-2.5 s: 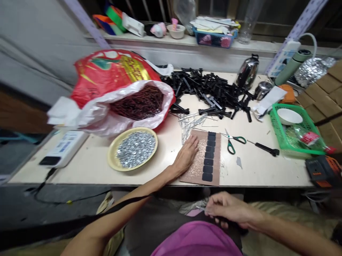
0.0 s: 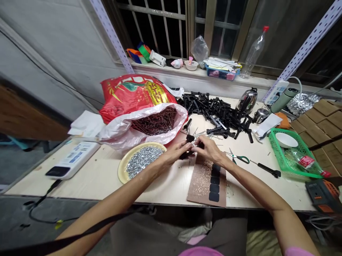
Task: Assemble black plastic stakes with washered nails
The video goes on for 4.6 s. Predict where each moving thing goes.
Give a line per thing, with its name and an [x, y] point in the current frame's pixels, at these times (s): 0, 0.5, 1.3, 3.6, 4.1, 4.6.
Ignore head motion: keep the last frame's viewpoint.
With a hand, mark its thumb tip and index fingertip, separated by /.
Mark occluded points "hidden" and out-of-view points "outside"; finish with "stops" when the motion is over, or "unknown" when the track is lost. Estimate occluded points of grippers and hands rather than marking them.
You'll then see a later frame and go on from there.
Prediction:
bunch of black plastic stakes: [188, 146] [179, 150] [181, 137] hidden outside [173, 179]
single black plastic stake: hidden hidden hidden [183, 188] [183, 188] [209, 175]
left hand: [195, 146]/[192, 147] [190, 151]/[185, 152] [192, 141]/[190, 139] unknown
right hand: [192, 149]/[192, 148] [212, 128]/[208, 129] [214, 125]/[211, 124] unknown

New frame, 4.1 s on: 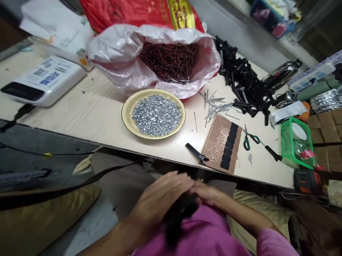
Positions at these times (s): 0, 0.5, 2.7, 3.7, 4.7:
bunch of black plastic stakes: [179, 213] [197, 143] hidden [203, 136] [203, 126]
single black plastic stake: [197, 153] [227, 148] hidden hidden hidden
left hand: [180, 186]/[196, 178] [206, 152]/[205, 147] unknown
right hand: [182, 189]/[186, 194] [231, 160]/[224, 152] [210, 117]/[206, 114] [208, 110]/[206, 113] [228, 119]/[221, 124]

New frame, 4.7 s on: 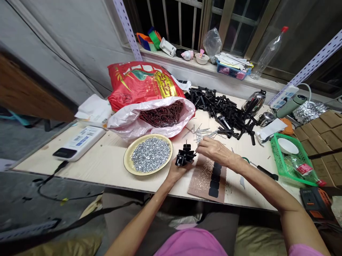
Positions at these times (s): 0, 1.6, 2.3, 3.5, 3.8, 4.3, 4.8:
bunch of black plastic stakes: [185, 156] [183, 149] [191, 153] [193, 147] [195, 147] [191, 144] [199, 138]
thin silver nail: hidden [201, 135] [198, 138] [205, 125] [199, 133] hidden hidden
left hand: [192, 160]/[188, 159] [195, 155]/[191, 152] [199, 157]/[195, 153] [199, 154]/[197, 151] [200, 155]/[198, 150] [199, 151]/[196, 148] [202, 147]/[201, 142]
right hand: [198, 149]/[195, 153] [201, 137]/[200, 139] [201, 138]/[202, 136] [204, 128]/[205, 116] [200, 134]/[202, 126] [205, 132]/[203, 129] [195, 141]/[194, 142]

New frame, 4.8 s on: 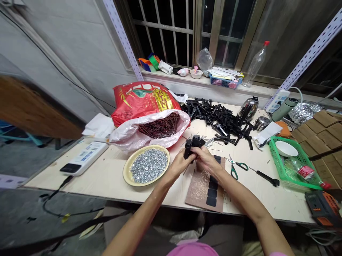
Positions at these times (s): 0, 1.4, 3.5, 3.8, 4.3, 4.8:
bunch of black plastic stakes: [193, 146] [194, 144] [178, 155] stops
thin silver nail: hidden hidden [191, 168] [175, 163] [177, 160] [173, 156]
left hand: [196, 154]/[196, 149] [190, 153]/[189, 143] [116, 250]/outside [107, 171]/[113, 171] [148, 157]/[147, 159] [169, 155]/[167, 156]
right hand: [188, 148]/[188, 150] [188, 143]/[188, 138] [196, 167]/[193, 169] [182, 162]/[178, 164] [181, 160]/[176, 162] [178, 160]/[170, 157]

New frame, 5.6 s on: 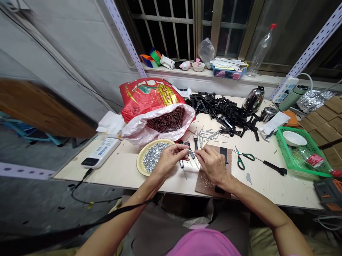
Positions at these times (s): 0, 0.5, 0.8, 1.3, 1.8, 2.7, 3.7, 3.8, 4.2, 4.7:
left hand: [191, 150]/[188, 149] [195, 150]/[192, 151] [194, 150]/[191, 151] [194, 151]/[192, 150] [193, 154]/[190, 155] [194, 155]/[193, 158] [205, 176]/[209, 165] stops
right hand: [196, 153]/[194, 153] [198, 152]/[199, 154] [196, 152]/[198, 155] [196, 151]/[197, 156] [197, 153]/[197, 155] [196, 155]/[198, 157] [229, 149]/[227, 150] [228, 151]/[227, 153] [230, 155]/[227, 161] [224, 167]/[221, 173]

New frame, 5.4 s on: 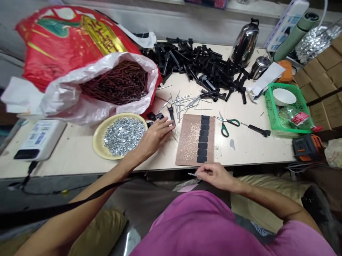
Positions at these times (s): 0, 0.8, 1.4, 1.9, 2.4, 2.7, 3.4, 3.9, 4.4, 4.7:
thin silver nail: [193, 174] [183, 174] [169, 124] [157, 132] [143, 132] [141, 130] [124, 125] [121, 124] stops
left hand: [172, 133]/[177, 129] [172, 128]/[172, 133] [138, 126]/[141, 128] [123, 130]/[127, 132] [120, 129]/[124, 132] [125, 131]/[128, 130] [112, 122]/[111, 126] [111, 123]/[107, 123] [108, 121]/[108, 123] [105, 119]/[108, 122]
right hand: [195, 176]/[196, 180] [183, 172]/[180, 173] [177, 130]/[168, 126] [165, 132]/[165, 135] [148, 131]/[147, 136] [144, 129]/[143, 133] [128, 125]/[128, 127] [123, 124]/[124, 126] [123, 124]/[127, 126] [124, 122]/[130, 125]

